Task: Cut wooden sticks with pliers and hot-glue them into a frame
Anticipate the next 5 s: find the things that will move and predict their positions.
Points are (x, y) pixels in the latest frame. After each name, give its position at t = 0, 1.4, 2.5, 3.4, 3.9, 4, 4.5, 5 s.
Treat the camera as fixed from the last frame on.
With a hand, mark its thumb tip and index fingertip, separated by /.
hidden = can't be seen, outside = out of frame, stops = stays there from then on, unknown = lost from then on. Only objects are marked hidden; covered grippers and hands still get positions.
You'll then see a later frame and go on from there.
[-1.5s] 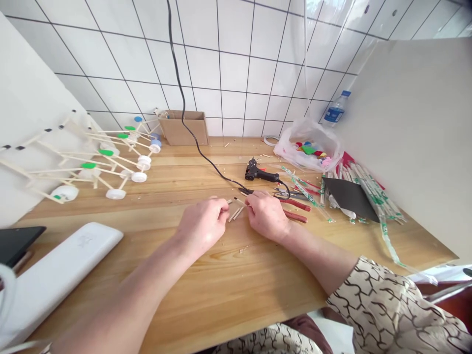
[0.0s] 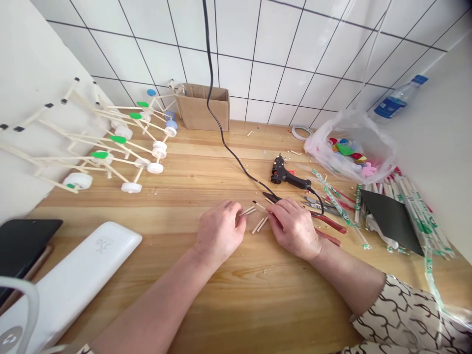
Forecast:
wooden stick with black tips: (260, 206) (252, 204) (248, 204) (249, 204) (250, 204) (250, 203) (264, 199) (261, 199)
pair of short wooden sticks: (249, 210) (247, 211) (246, 211) (247, 211) (247, 210) (248, 210) (263, 204) (260, 205)
left hand: (242, 215)/(240, 217) (238, 217)/(238, 223) (237, 216)/(237, 223) (239, 216)/(239, 221) (237, 217)/(238, 222) (237, 216)/(240, 223) (254, 208)/(257, 213) (251, 208)/(254, 214)
right hand: (272, 213)/(266, 213) (262, 209)/(258, 211) (258, 206)/(256, 213) (258, 205)/(255, 211) (258, 207)/(256, 212) (259, 207)/(256, 212) (273, 202)/(269, 207) (271, 203)/(268, 208)

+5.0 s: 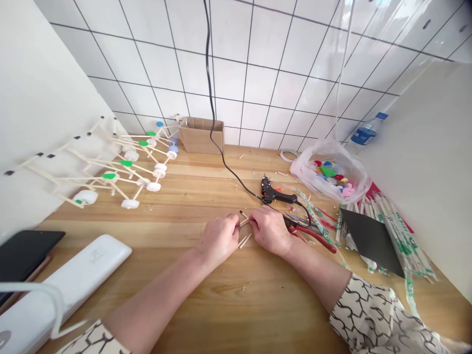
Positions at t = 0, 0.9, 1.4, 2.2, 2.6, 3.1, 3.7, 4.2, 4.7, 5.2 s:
right hand: (254, 221)/(252, 225) (253, 222)/(252, 224) (252, 222)/(249, 226) (253, 218)/(248, 222) (250, 219)/(243, 219) (248, 220)/(244, 224) (247, 220)/(244, 222) (248, 220)/(243, 224) stops

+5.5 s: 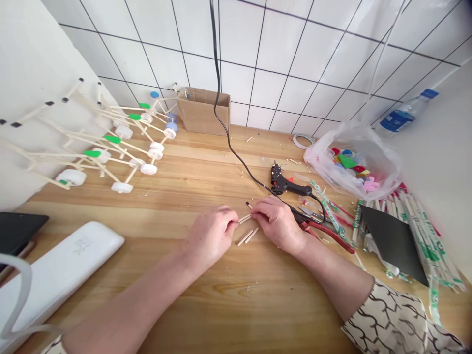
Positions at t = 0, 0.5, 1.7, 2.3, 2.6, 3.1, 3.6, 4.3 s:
left hand: (233, 221)/(236, 228) (234, 221)/(237, 230) (235, 221)/(238, 230) (232, 213)/(235, 219) (233, 210)/(232, 218) (234, 209)/(233, 220) (234, 215)/(238, 219) (262, 255)/(271, 250)
right hand: (254, 212)/(251, 219) (254, 212)/(251, 220) (257, 213)/(248, 213) (262, 204)/(255, 205) (266, 201)/(261, 204) (316, 202)/(324, 235) (332, 210)/(324, 218) (301, 208)/(268, 226)

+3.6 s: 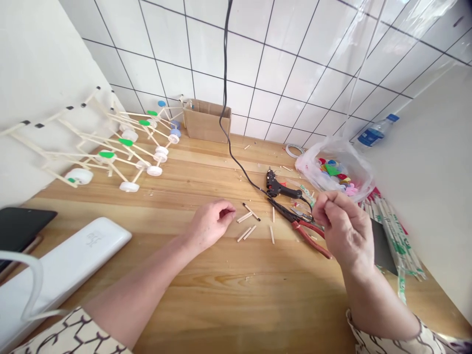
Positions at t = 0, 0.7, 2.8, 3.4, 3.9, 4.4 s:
black hot glue gun: (279, 188) (279, 188) (377, 142) (303, 215) (289, 215) (287, 217)
left hand: (234, 213)/(237, 217) (261, 244)/(268, 238) (239, 211)/(243, 200) (238, 239)/(237, 251) (221, 233)/(236, 239) (221, 238)/(233, 244)
right hand: (316, 205)/(310, 211) (293, 205)/(266, 218) (347, 165)/(346, 154) (307, 239)/(290, 228) (288, 231)/(288, 241) (286, 234)/(286, 239)

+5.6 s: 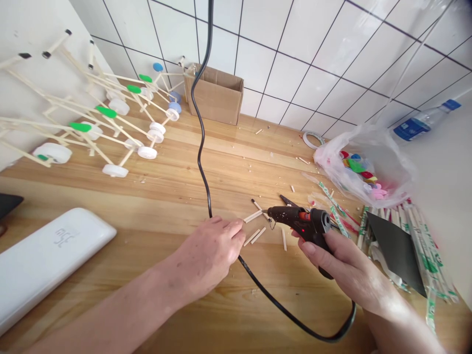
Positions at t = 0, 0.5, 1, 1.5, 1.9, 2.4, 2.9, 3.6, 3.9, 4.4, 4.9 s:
black hot glue gun: (306, 224) (306, 225) (306, 225) (306, 225) (304, 223) (307, 225) (303, 226) (296, 230) (296, 229) (300, 227) (301, 226)
left hand: (221, 242)/(237, 245) (221, 243)/(236, 249) (223, 243)/(237, 247) (222, 242)/(237, 247) (224, 243)/(237, 247) (223, 241)/(237, 247) (242, 223)/(241, 227) stops
right hand: (303, 245)/(300, 247) (303, 246)/(300, 247) (304, 246)/(300, 248) (303, 247)/(304, 253) (301, 245)/(299, 249) (305, 246)/(300, 246) (300, 248)/(300, 255) (294, 254)/(290, 252) (294, 251)/(289, 249) (295, 248)/(293, 249) (296, 247)/(293, 247)

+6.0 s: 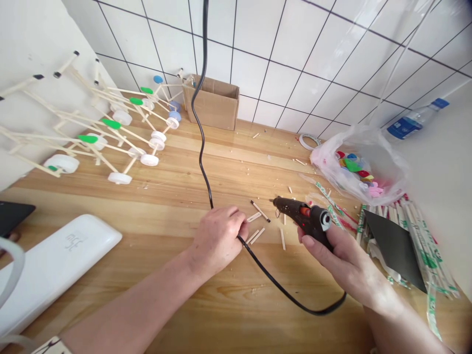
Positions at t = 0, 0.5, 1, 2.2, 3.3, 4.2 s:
black hot glue gun: (307, 216) (286, 193) (285, 195) stops
right hand: (303, 238)/(301, 238) (290, 208)/(290, 194) (288, 206)/(292, 190) (268, 215)/(265, 223) stops

